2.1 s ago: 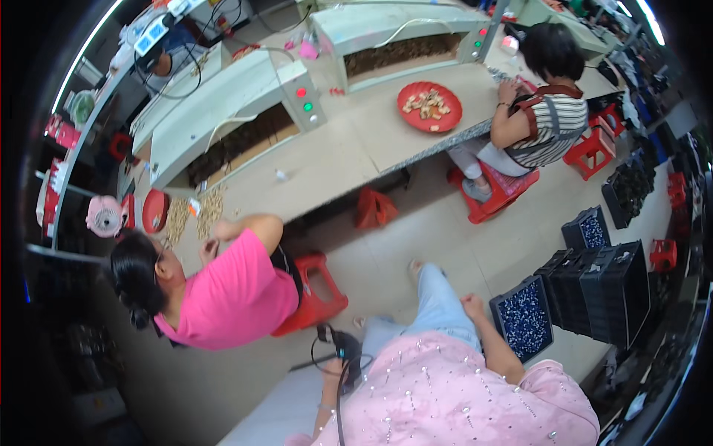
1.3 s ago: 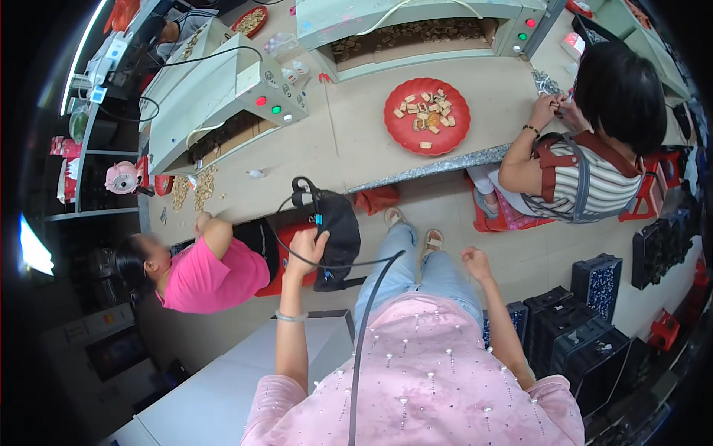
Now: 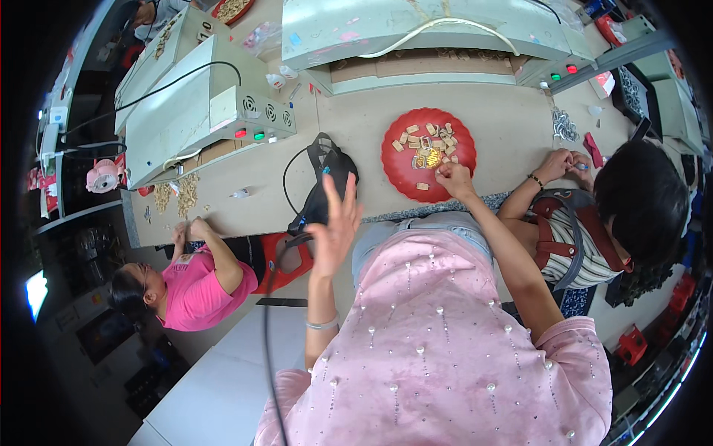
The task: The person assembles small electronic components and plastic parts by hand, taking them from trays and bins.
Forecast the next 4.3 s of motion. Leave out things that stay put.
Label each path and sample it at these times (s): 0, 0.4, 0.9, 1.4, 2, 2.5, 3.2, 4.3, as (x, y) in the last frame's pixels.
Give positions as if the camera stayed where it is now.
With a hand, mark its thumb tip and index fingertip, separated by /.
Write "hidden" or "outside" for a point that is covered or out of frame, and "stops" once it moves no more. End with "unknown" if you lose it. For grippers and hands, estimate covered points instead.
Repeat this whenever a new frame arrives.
small tan plastic piece: (439, 171) (432, 189) (416, 201) (408, 201) (407, 202) (409, 206) (444, 180) hidden
left hand: (324, 216)/(342, 182) (177, 300)/(139, 303) (411, 210)/(415, 181) (402, 210)/(397, 188) (402, 212)/(394, 197) (397, 207)/(396, 199) (382, 201)/(384, 175) (413, 183)/(416, 160)
right hand: (435, 177)/(438, 172) (435, 201)/(431, 185) (423, 216)/(423, 189) (415, 206)/(414, 189) (417, 199)/(415, 189) (421, 201)/(418, 196) (447, 184)/(447, 182) (426, 179)/(426, 171)

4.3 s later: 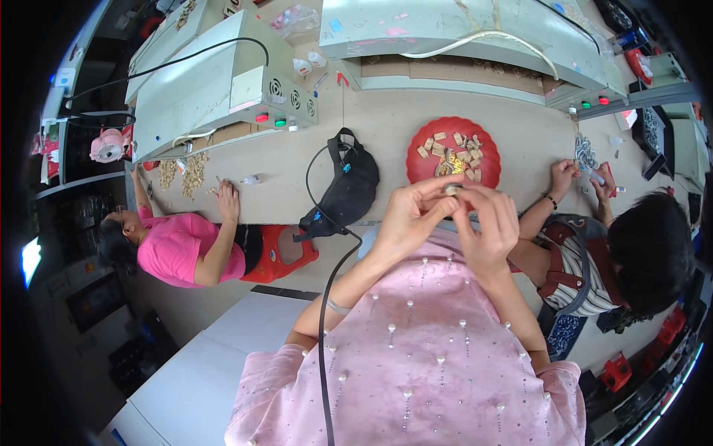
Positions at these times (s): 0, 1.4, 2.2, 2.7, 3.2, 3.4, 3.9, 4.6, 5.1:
small tan plastic piece: (452, 190) (438, 204) (437, 214) (436, 215) (449, 183) (455, 192) stops
left hand: (452, 199)/(457, 175) (436, 208)/(435, 189) (434, 223)/(431, 210) (433, 216)/(431, 213) (427, 211)/(427, 178) (415, 216)/(417, 189) (428, 238)/(433, 218) (390, 259)/(399, 205) outside
right hand: (465, 196)/(468, 189) (450, 214)/(456, 200) (447, 219)/(454, 211) (447, 218)/(455, 211) (470, 198)/(477, 183) (510, 236)/(521, 214) outside outside (424, 355)/(421, 345)

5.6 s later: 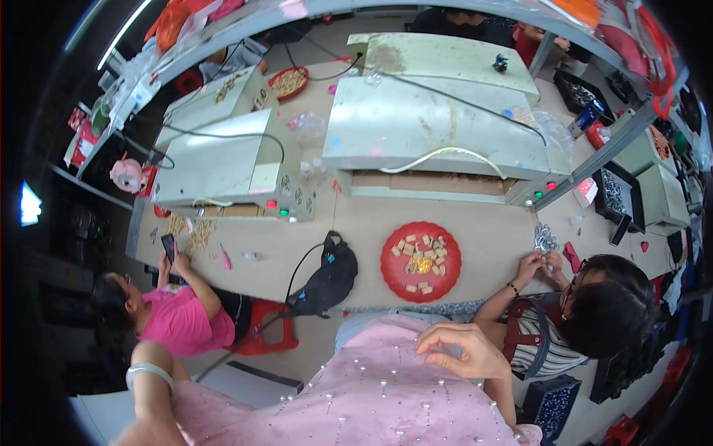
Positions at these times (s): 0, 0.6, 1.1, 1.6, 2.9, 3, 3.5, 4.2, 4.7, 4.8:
gray and blue wheeled toy model: (500, 64) (500, 64) (500, 64) (488, 99) (408, 310) (394, 301) (393, 284) (397, 282) (386, 282) (383, 282)
right hand: (427, 362)/(424, 352) (471, 363)/(464, 363) outside (484, 92)/(487, 85) (423, 306)/(423, 290) (408, 301)/(404, 287) (411, 275)/(406, 266) (417, 273)/(418, 273) (408, 276)/(409, 270) (406, 277)/(407, 270)

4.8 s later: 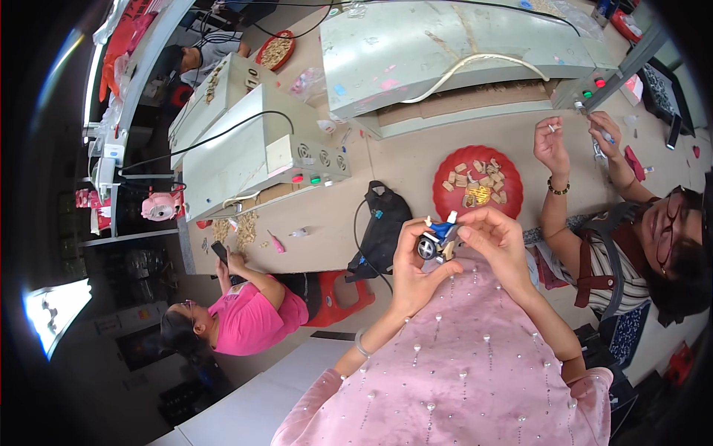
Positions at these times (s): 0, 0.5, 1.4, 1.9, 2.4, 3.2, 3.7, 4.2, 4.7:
gray and blue wheeled toy model: (438, 239) (448, 246) (486, 239) (467, 239) (455, 238) (456, 241) (459, 241) (463, 255) (458, 258)
left hand: (465, 269)/(436, 226) (467, 269)/(441, 230) (465, 259)/(447, 232) (458, 254)/(442, 230) (451, 252)/(443, 226) (459, 259)/(449, 226) (453, 261)/(442, 226) (458, 268)/(451, 235) (456, 274)/(450, 237)
right hand: (464, 233)/(463, 222) (464, 232)/(457, 217) (480, 217)/(458, 214) (476, 214)/(454, 211) (479, 215)/(457, 215) (475, 221)/(458, 222) (477, 226)/(474, 230) (475, 236)/(481, 230) (476, 232)/(474, 231)

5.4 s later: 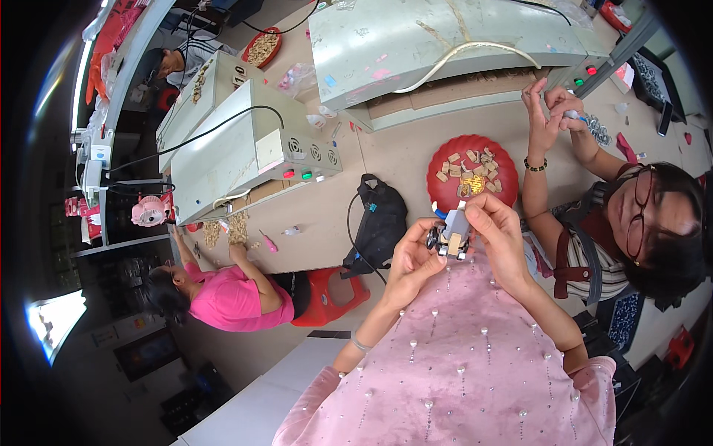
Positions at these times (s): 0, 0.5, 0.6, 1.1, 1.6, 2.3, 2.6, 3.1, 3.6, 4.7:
gray and blue wheeled toy model: (450, 232) (450, 240) (447, 240) (439, 235) (443, 239) (438, 243) (440, 246) (433, 242) (435, 240) (436, 220)
left hand: (446, 258)/(446, 224) (451, 268)/(447, 220) (451, 271)/(444, 219) (443, 250)/(423, 210) (443, 254)/(430, 214) (450, 256)/(427, 219) (448, 257)/(431, 221) (444, 256)/(423, 219) (447, 253)/(426, 218) (440, 238)/(434, 207)
right hand: (470, 210)/(464, 217) (465, 218)/(460, 219) (465, 218)/(460, 220) (458, 230)/(451, 215) (463, 238)/(448, 225) (467, 252)/(446, 230) (451, 252)/(447, 234) (454, 247)/(443, 231) (459, 248)/(443, 228) (460, 226)/(455, 209)

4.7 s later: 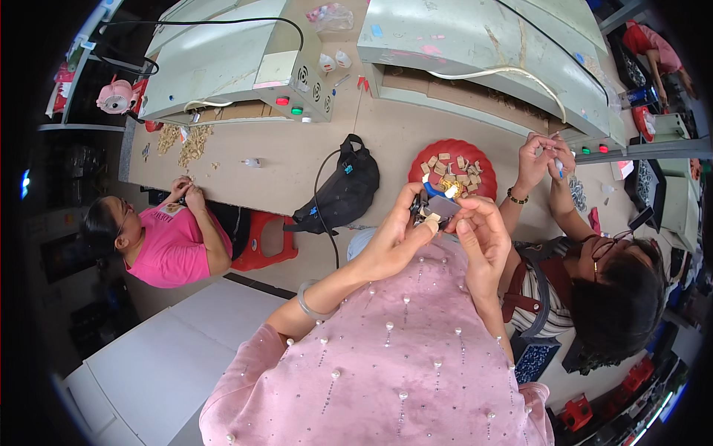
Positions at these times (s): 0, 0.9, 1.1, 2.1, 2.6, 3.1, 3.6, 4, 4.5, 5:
gray and blue wheeled toy model: (436, 207) (435, 213) (439, 210) (441, 218) (440, 216) (440, 209) (418, 199) (401, 138) (349, 104) (353, 109)
left hand: (431, 225)/(436, 194) (429, 228)/(429, 191) (432, 228)/(438, 194) (443, 239)/(449, 203) (442, 235)/(446, 197) (433, 225)/(438, 183) (414, 215)/(412, 173) (406, 165)/(381, 116) (351, 125)/(345, 97) (346, 127)/(350, 102)
right hand: (459, 222)/(460, 204) (450, 223)/(455, 218) (462, 220)/(462, 213) (473, 217)/(470, 214) (472, 217)/(469, 213) (465, 220)/(465, 213) (448, 212)/(446, 203) (430, 141)/(420, 125) (361, 95)/(361, 91) (367, 105)/(367, 104)

